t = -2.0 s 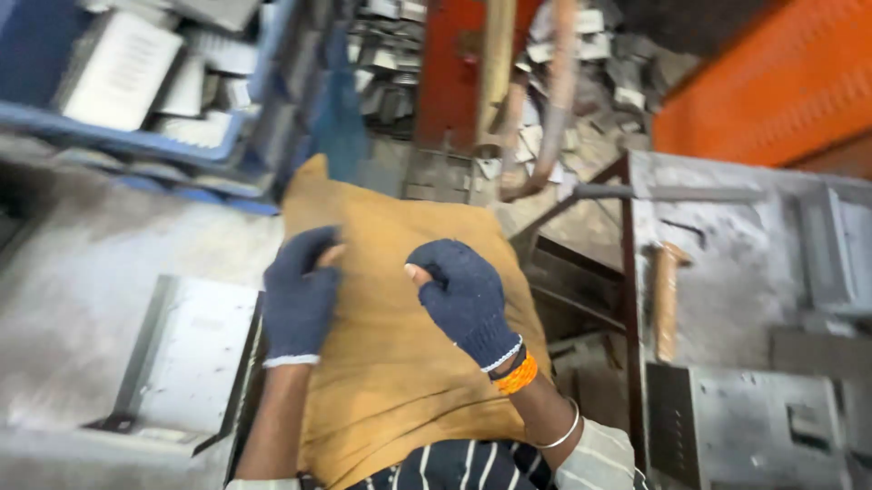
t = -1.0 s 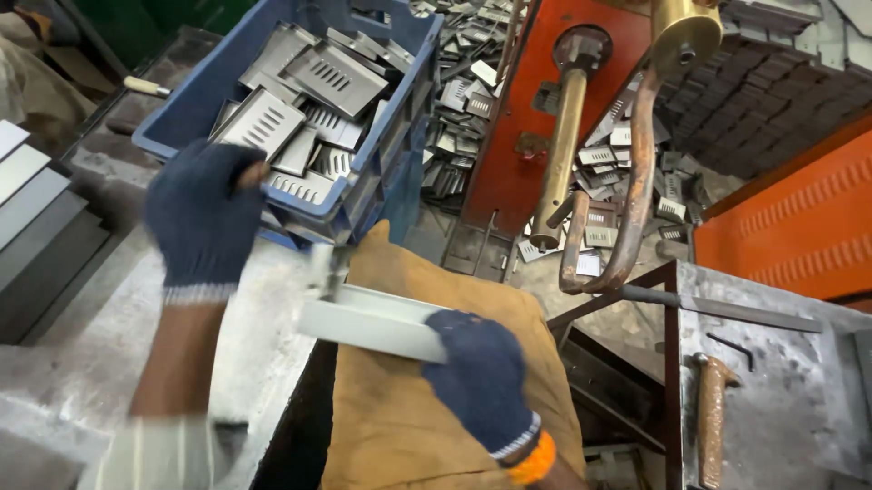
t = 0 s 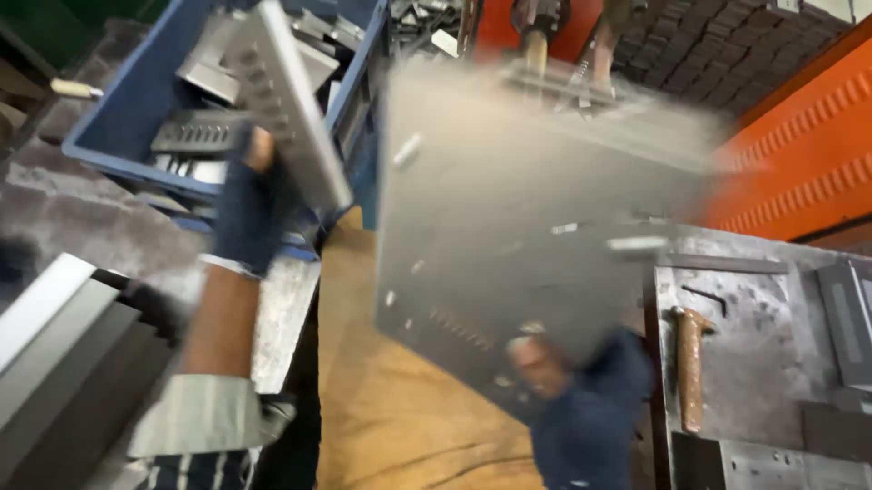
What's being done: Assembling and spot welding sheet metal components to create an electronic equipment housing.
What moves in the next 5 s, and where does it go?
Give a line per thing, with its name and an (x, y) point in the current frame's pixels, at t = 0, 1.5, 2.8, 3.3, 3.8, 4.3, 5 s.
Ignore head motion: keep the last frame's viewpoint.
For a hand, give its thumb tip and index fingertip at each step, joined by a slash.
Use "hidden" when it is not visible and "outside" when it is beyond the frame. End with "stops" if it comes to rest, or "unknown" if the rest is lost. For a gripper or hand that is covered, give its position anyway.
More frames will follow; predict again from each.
bent perforated metal chassis: (525, 231) (635, 261) (674, 167) (702, 171) (680, 209) (695, 195) (691, 185)
small vented metal panel: (286, 109) (514, 285) (538, 186) (540, 213) (597, 317) (597, 288) (602, 296)
left hand: (298, 143)/(290, 160) (492, 251)/(520, 261) (566, 235)/(513, 162) (512, 206)/(518, 175) (509, 229)/(569, 210) (558, 233)/(576, 223) (535, 243)/(553, 233)
right hand: (526, 347)/(553, 312) (598, 330)/(610, 298) (619, 240)/(603, 238) (626, 255)/(635, 232) (691, 264)/(664, 242) (689, 254)/(676, 225) (672, 258)/(688, 227)

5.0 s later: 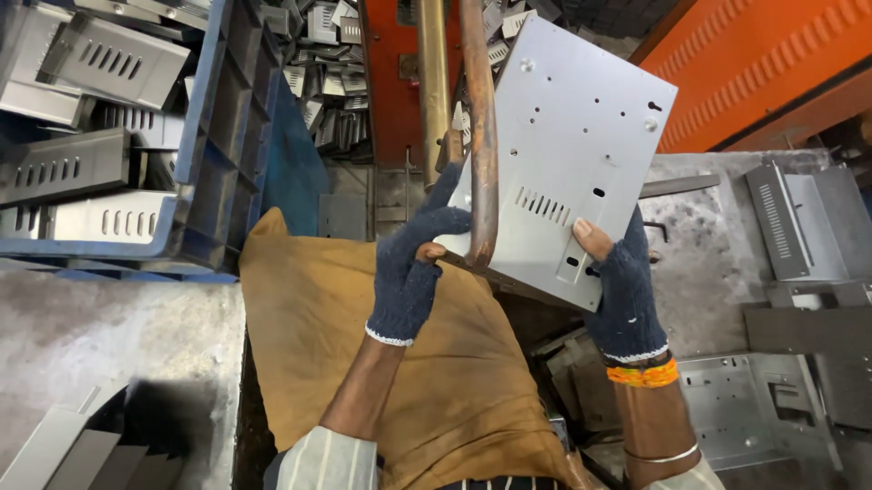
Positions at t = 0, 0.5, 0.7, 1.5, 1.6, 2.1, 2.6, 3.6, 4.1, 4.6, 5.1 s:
bent perforated metal chassis: (565, 163) (560, 161) (544, 162) (516, 130) (506, 135) (484, 140) (433, 151) (491, 251) (495, 227) (499, 203) (492, 231)
small vented metal panel: (518, 286) (525, 287) (525, 277) hidden hidden hidden hidden (424, 279) (432, 275) (430, 273) (436, 279)
wooden-handled hammer: hidden hidden hidden hidden hidden hidden hidden (637, 298) (552, 327) (498, 344) (568, 331)
left hand: (442, 242)/(458, 225) (444, 249)/(461, 224) (479, 279)/(461, 216) (462, 269)/(433, 205) (456, 264)/(418, 205) (411, 262)/(395, 214) (355, 270)/(348, 236) (428, 242)/(410, 245) (427, 243)/(414, 244) (428, 250)/(419, 243) (432, 242)/(418, 240)
right hand: (580, 226)/(593, 185) (590, 216)/(588, 164) (592, 195)/(578, 162) (570, 153)/(557, 111) (563, 163)/(548, 130) (539, 176)/(523, 136) (506, 191)/(505, 153) (621, 289)/(657, 271) (549, 350)/(574, 305) (511, 378)/(513, 316) (554, 340)/(560, 300)

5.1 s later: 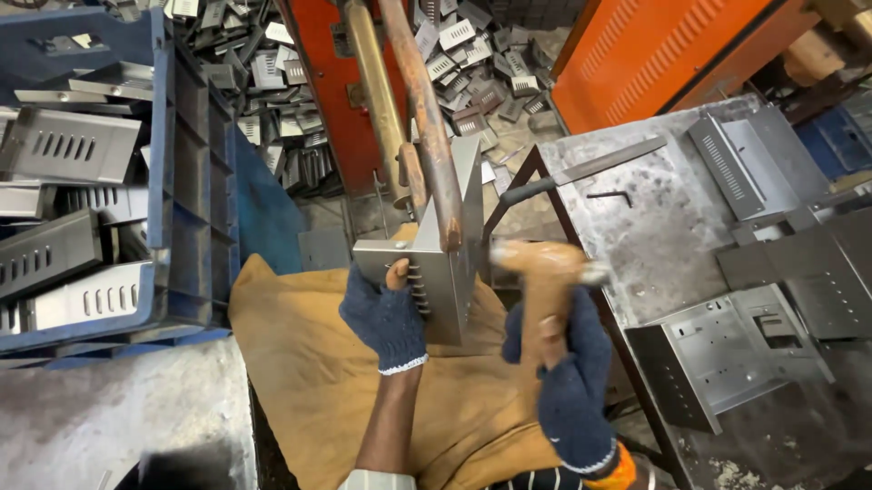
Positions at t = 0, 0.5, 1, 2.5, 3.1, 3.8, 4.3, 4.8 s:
bent perforated metal chassis: (456, 231) (455, 227) (487, 248) (555, 191) (555, 190) (434, 360) (314, 226) (312, 214)
small vented metal panel: (411, 289) (411, 290) (412, 268) (407, 242) (413, 254) (426, 342) (457, 233) (457, 218)
wooden-handled hammer: (545, 313) (513, 287) (601, 241) (616, 241) stops
left hand: (400, 254)/(388, 254) (394, 253)/(391, 261) (391, 237)/(369, 231) (433, 277)/(387, 185) (388, 264)/(387, 189) (328, 339)/(349, 342) (403, 212)/(352, 234) (404, 205)/(362, 218)
right hand: (530, 324)/(530, 285) (514, 289)/(510, 262) (594, 240)/(602, 210) (458, 208)/(494, 235) (456, 217)/(476, 224) (507, 301)/(486, 310) (446, 264)/(449, 182) (443, 253)/(455, 179)

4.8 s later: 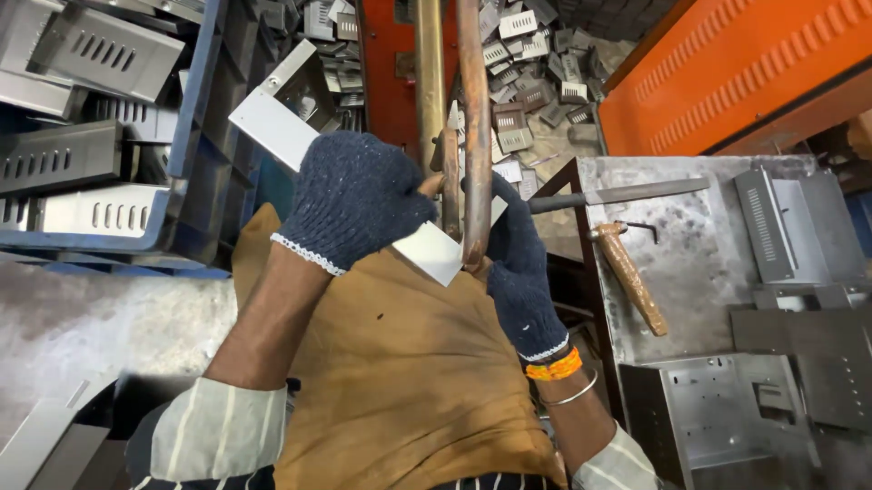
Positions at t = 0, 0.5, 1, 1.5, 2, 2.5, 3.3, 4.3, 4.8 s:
bent perforated metal chassis: (341, 184) (346, 170) (354, 231) (703, 379) (708, 399) (699, 401) (720, 396) stops
small vented metal panel: (488, 220) (497, 209) (501, 245) (809, 470) (771, 478) (756, 486) (781, 479) (773, 480) (763, 474)
left hand: (436, 195)/(391, 199) (444, 192)/(410, 188) (461, 227)/(428, 244) (756, 461)/(802, 433) (725, 447)/(706, 428) (712, 447)/(703, 406) (732, 428)/(727, 401) (658, 398)/(707, 372) (584, 319)/(585, 293)
right hand: (465, 254)/(494, 180) (492, 218)/(498, 167) (544, 246)/(524, 204) outside (782, 461)/(779, 478) (779, 458)/(777, 479) (789, 457)/(790, 480) (690, 394)/(718, 377) (621, 284)/(638, 273)

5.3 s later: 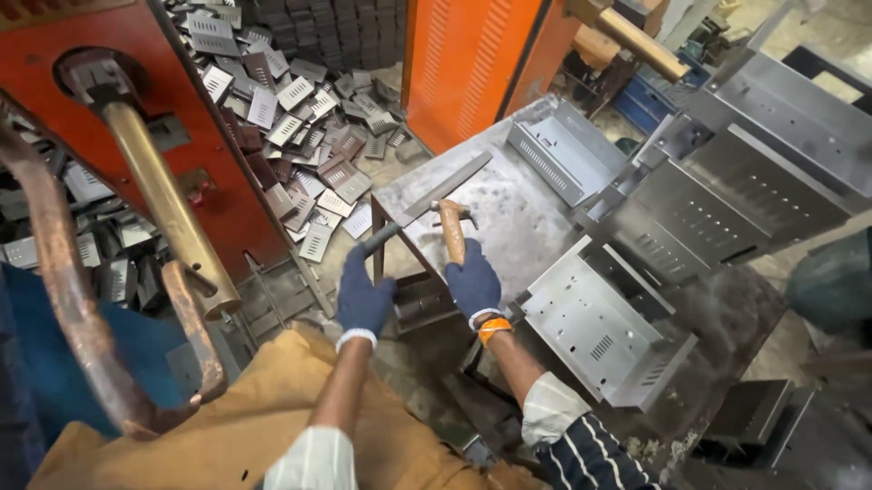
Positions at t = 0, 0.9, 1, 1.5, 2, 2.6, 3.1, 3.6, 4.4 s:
bent perforated metal chassis: (593, 324) (593, 324) (593, 324) (598, 317) (580, 284) (504, 326) stops
small vented metal panel: (654, 372) (654, 372) (654, 372) (659, 371) (633, 330) hidden hidden hidden hidden
wooden-handled hammer: (454, 238) (418, 207) (340, 315) stops
welded metal housing with window cutout: (629, 282) (629, 282) (629, 282) (639, 281) (624, 256) (531, 309) stops
left hand: (391, 274)/(361, 244) (393, 307)/(380, 286) (398, 313)/(386, 292) (434, 334)/(429, 314) (439, 334)/(435, 314) (161, 470)/(176, 449) outside outside outside
right hand: (450, 265)/(462, 248) (443, 235)/(442, 212) (451, 245)/(454, 212) (548, 347)/(557, 337) (524, 302)/(533, 295) (218, 464)/(211, 458) outside outside outside

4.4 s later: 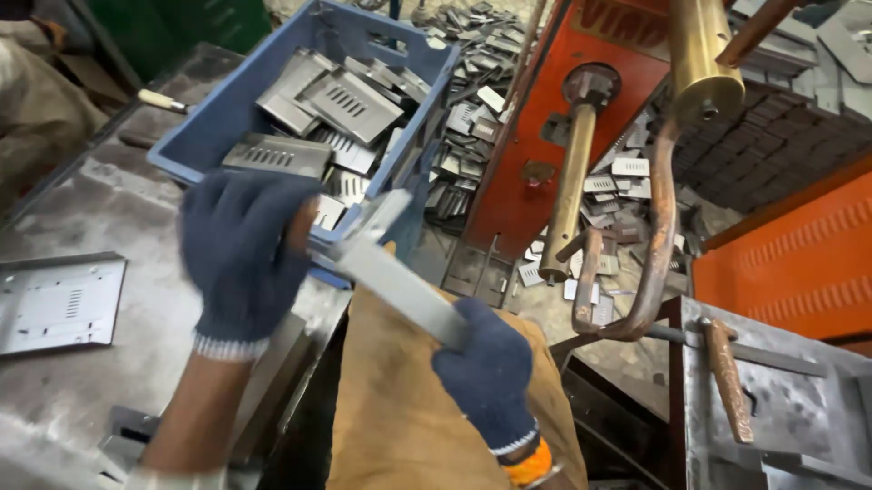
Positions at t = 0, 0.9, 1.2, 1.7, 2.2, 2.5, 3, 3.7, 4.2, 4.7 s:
bent perforated metal chassis: (402, 286) (471, 295) (721, 301) (804, 380) (686, 357) (686, 361) (700, 338) (724, 290) (705, 280) (700, 280)
small vented metal panel: (350, 103) (332, 146) (348, 258) (474, 350) (543, 368) (556, 367) (574, 343) (604, 276) (586, 275) (584, 272)
left hand: (316, 202)/(314, 191) (345, 140)/(305, 107) (336, 250)/(331, 220) (456, 327)/(504, 334) (518, 322)/(547, 346) (540, 305)/(558, 321) (609, 402)/(549, 295) (614, 378)/(587, 237) (607, 365)/(567, 239) (601, 361)/(562, 236)
right hand: (439, 343)/(451, 310) (477, 363)/(509, 360) (529, 453)/(565, 461) (719, 387)/(707, 365) (647, 411)/(649, 381) (652, 413)/(658, 380) (669, 397)/(668, 363) (688, 340)/(665, 314) (662, 324)/(648, 303) (652, 327)/(640, 313)

